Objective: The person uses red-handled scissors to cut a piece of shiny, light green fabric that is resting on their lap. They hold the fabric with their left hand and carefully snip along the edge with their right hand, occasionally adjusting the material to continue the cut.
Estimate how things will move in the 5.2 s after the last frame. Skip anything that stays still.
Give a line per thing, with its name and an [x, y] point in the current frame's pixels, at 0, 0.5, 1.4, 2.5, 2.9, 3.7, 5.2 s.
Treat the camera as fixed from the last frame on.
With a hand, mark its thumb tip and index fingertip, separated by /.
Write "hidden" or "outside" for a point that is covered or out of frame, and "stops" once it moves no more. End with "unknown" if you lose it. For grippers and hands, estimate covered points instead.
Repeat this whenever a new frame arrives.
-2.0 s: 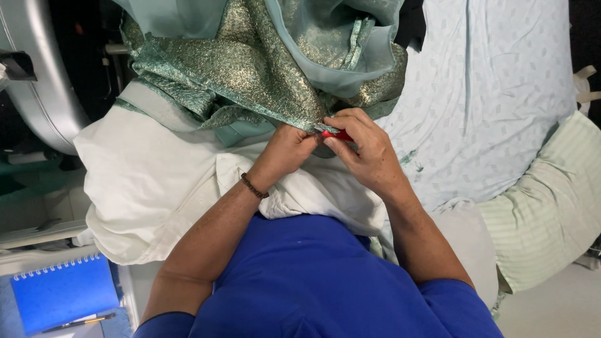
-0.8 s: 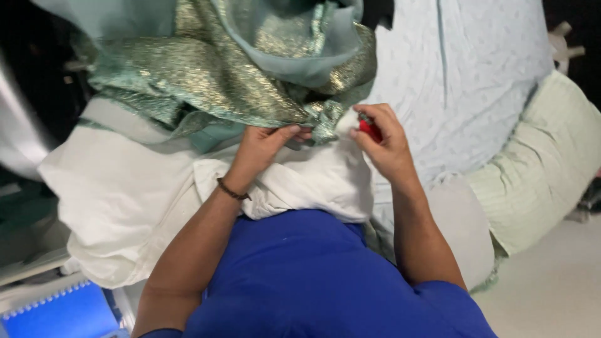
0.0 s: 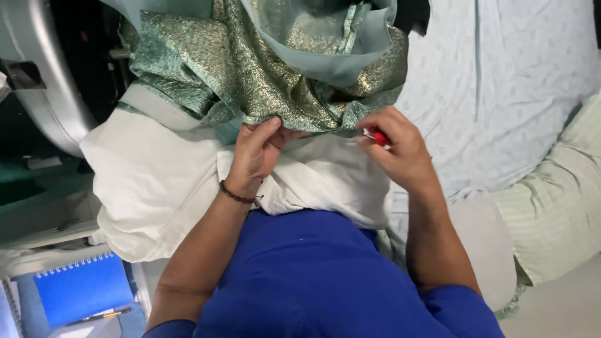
red-handled scissors: [377, 137] [326, 143] [325, 130] [323, 130] stops
shiny light green fabric: [272, 64] [259, 62] stops
left hand: [279, 123]/[279, 124] [297, 141]/[294, 128] [293, 134]/[295, 123] [305, 129]/[303, 124] stops
right hand: [356, 138]/[356, 123] [317, 139]/[319, 120] [321, 137]/[314, 116] [316, 137]/[311, 120] [314, 136]/[313, 121] stops

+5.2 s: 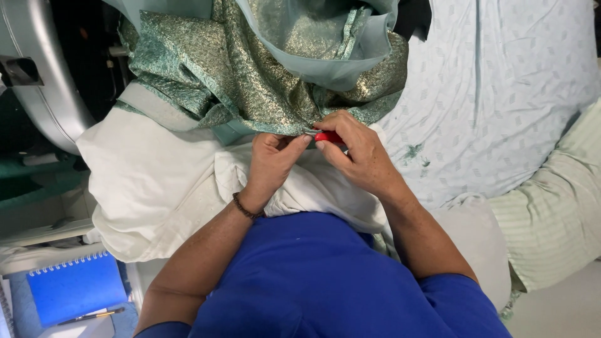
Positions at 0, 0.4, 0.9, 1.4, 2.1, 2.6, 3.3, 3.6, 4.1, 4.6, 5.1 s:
left hand: [312, 134]/[311, 127] [313, 135]/[312, 130] [310, 132]/[311, 136] [311, 133]/[313, 137] [311, 133]/[309, 141] [311, 134]/[312, 137] [309, 134]/[311, 134] [311, 134]/[313, 134] [312, 134]/[313, 135] [312, 135]/[313, 139] [310, 135]/[312, 140]

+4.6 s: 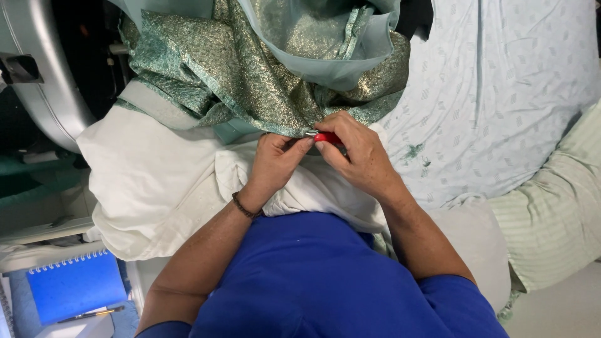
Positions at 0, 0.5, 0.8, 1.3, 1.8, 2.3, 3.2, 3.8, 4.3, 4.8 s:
red-handled scissors: [324, 136] [324, 137] [322, 137] [322, 137] [323, 137] [324, 137] [396, 132] [387, 138] [332, 136] [331, 136]
shiny light green fabric: [270, 67] [270, 67] [270, 68] [271, 67] [272, 67] [272, 67] [274, 68] [283, 66] [271, 67] [275, 67]
left hand: [314, 135]/[315, 138] [311, 134]/[313, 139] [313, 135]/[313, 144] [309, 139]/[309, 149] [310, 138]/[311, 144] [310, 138]/[308, 147] [305, 141]/[306, 130] [312, 138]/[314, 136] [321, 133]/[322, 137] [316, 136]/[315, 147]
right hand: [317, 140]/[316, 127] [317, 142]/[317, 128] [315, 142]/[314, 127] [314, 140]/[314, 125] [316, 140]/[315, 124] [316, 140]/[315, 127] [387, 134]/[390, 114] [376, 146]/[379, 119] [325, 142]/[325, 120] [324, 141]/[323, 123]

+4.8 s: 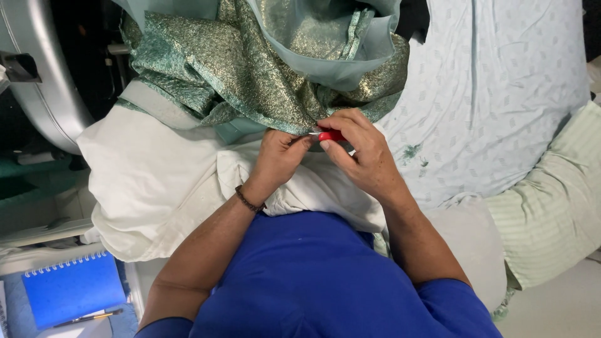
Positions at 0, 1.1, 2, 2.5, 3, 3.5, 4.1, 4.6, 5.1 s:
red-handled scissors: [329, 135] [329, 136] [328, 134] [346, 128] [343, 133] [340, 143] [340, 140] [336, 139] [335, 139]
left hand: [313, 135]/[313, 146] [317, 130]/[312, 144] [316, 131]/[308, 149] [311, 131]/[313, 132] [285, 131]/[285, 120] [305, 143]/[305, 133] [312, 140]/[312, 133] [317, 134]/[317, 133] [317, 135]/[318, 135]
right hand: [322, 140]/[320, 122] [324, 139]/[321, 120] [321, 136]/[319, 119] [337, 132]/[336, 111] [331, 139]/[335, 114] [334, 141]/[328, 127] [333, 146]/[331, 124] [329, 145]/[327, 127] [328, 143]/[327, 128]

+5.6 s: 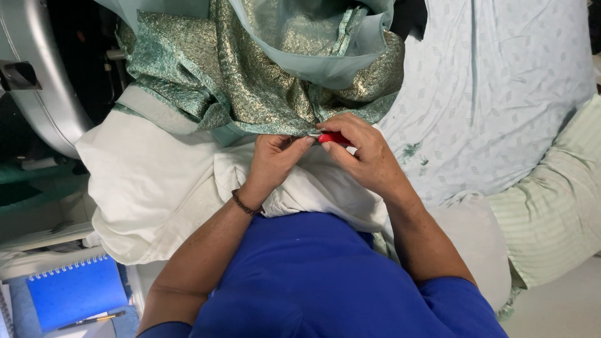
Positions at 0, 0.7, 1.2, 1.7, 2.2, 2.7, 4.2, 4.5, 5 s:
red-handled scissors: [329, 138] [328, 139] [328, 139] [328, 139] [328, 139] [327, 139] [331, 141] [348, 140] [438, 183]
left hand: [315, 133]/[315, 133] [316, 134]/[316, 138] [319, 134]/[313, 147] [318, 135]/[316, 143] [314, 136]/[310, 149] [318, 133]/[310, 149] [309, 139]/[313, 138] [308, 141]/[309, 129] [296, 137]/[290, 123]
right hand: [323, 143]/[321, 129] [321, 142]/[319, 128] [321, 144]/[321, 130] [321, 143]/[322, 128] [320, 144]/[321, 127] [320, 143]/[319, 128] [322, 148]/[321, 124] [339, 146]/[337, 121] [438, 187]/[439, 174]

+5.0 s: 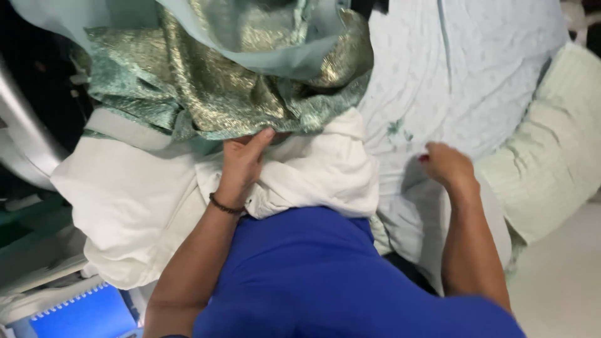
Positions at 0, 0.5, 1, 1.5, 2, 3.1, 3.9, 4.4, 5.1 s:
red-handled scissors: [424, 158] [323, 105] [345, 166] [318, 145] [322, 156] [321, 133] [315, 133] stops
left hand: [273, 134]/[264, 120] [255, 135]/[252, 124] [242, 124]/[238, 123] [253, 143]/[250, 139] [279, 141]/[280, 141] [294, 135]/[291, 122] [294, 136]/[293, 125] [297, 138]/[297, 125] [299, 133]/[299, 129]
right hand: [425, 162]/[425, 149] [316, 112]/[294, 89] [327, 156]/[326, 150] [305, 137]/[306, 132] [309, 147]/[303, 135] [313, 142]/[308, 119] [308, 142]/[303, 122] [303, 142]/[300, 121] [303, 141]/[301, 124]

